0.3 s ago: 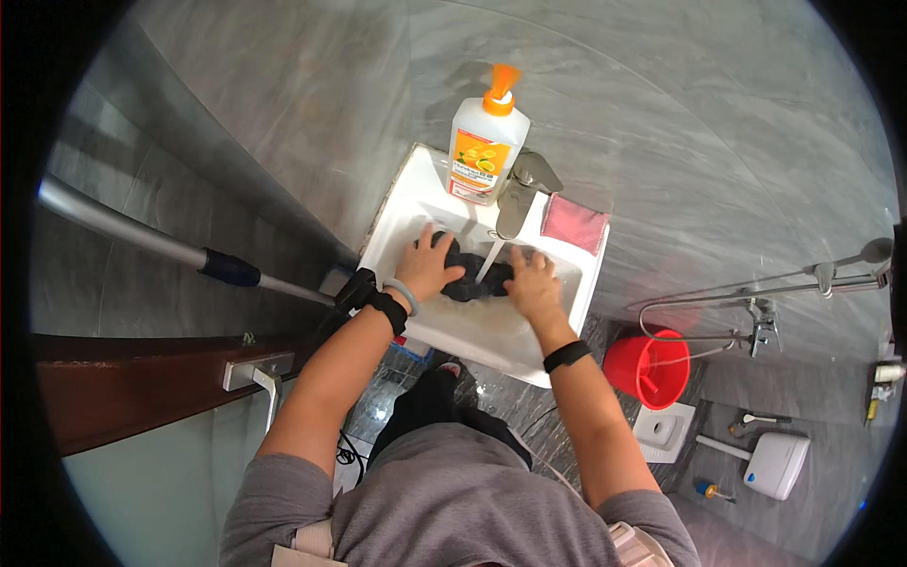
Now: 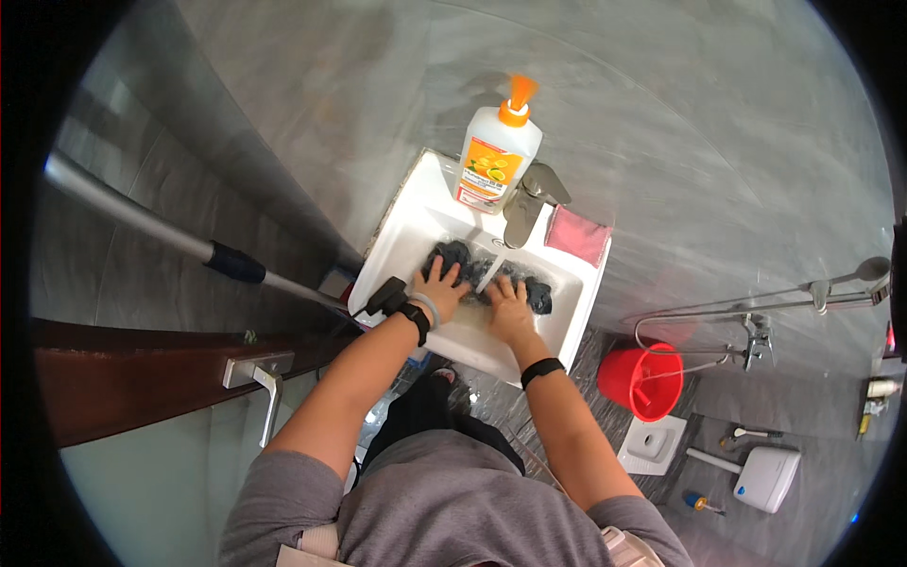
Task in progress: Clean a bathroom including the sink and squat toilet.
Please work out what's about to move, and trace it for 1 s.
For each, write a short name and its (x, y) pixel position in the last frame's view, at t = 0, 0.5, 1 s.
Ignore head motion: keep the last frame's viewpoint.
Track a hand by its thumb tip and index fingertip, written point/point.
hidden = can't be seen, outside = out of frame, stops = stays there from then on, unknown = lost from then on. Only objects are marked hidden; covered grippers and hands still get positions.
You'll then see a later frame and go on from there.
dark gray cleaning cloth: (483, 276) (501, 268) (459, 289)
left hand: (455, 308)/(467, 290) (473, 275)/(475, 255) (417, 321)/(415, 286)
right hand: (484, 315)/(481, 293) (528, 279)/(537, 268) (485, 313)/(483, 288)

